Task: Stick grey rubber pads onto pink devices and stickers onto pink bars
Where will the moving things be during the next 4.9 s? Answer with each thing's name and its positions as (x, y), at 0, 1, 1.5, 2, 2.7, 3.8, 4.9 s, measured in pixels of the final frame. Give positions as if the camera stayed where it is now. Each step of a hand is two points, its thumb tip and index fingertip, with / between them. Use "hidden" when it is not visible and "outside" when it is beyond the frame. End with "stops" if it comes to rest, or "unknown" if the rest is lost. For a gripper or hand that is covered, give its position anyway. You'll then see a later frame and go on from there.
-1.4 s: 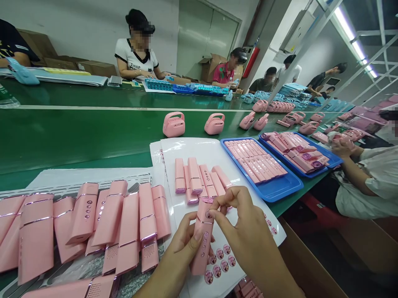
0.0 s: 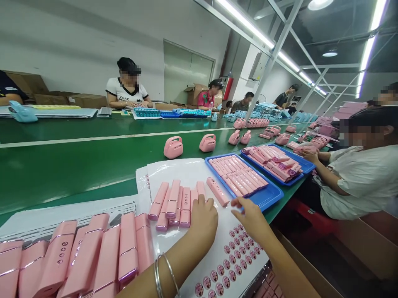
pink bar with buttons: (202, 195) (199, 217) (189, 244) (202, 255) (201, 257) (201, 200) (211, 195)
pink bar with buttons: (173, 199) (173, 199) (173, 199) (173, 199) (173, 199) (164, 196) (178, 202)
small oval cartoon sticker: hidden hidden (235, 223) (208, 225) (205, 228) hidden hidden
left hand: (210, 220)/(212, 217) (202, 211)/(199, 193) (183, 194)/(204, 204) (197, 206)/(214, 212) (198, 207)/(215, 216) (182, 219)/(182, 197) (177, 193)/(167, 179)
right hand: (232, 209)/(228, 205) (234, 233)/(227, 222) (235, 218)/(243, 214) (216, 219)/(222, 212) (213, 220)/(219, 218) (209, 205)/(208, 205) (232, 249)/(221, 234)

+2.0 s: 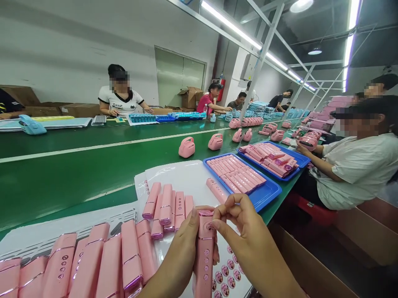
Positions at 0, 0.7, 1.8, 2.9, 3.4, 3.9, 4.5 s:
pink bar with buttons: (204, 255) (201, 257) (200, 201) (210, 196) stops
pink bar with buttons: (166, 204) (166, 204) (166, 200) (179, 205) (169, 226) (179, 238) (202, 250)
small oval cartoon sticker: hidden hidden hidden hidden hidden (235, 245) (209, 225)
left hand: (196, 208)/(215, 213) (198, 209)/(215, 217) (184, 222)/(182, 200) (177, 196)/(165, 183) (168, 188)/(177, 193) (178, 193)/(194, 211) (202, 206)/(212, 213)
right hand: (216, 219)/(222, 212) (214, 220)/(218, 218) (210, 206)/(208, 206) (235, 248)/(223, 234) (234, 248)/(224, 239) (233, 238)/(230, 223) (215, 216)/(218, 214)

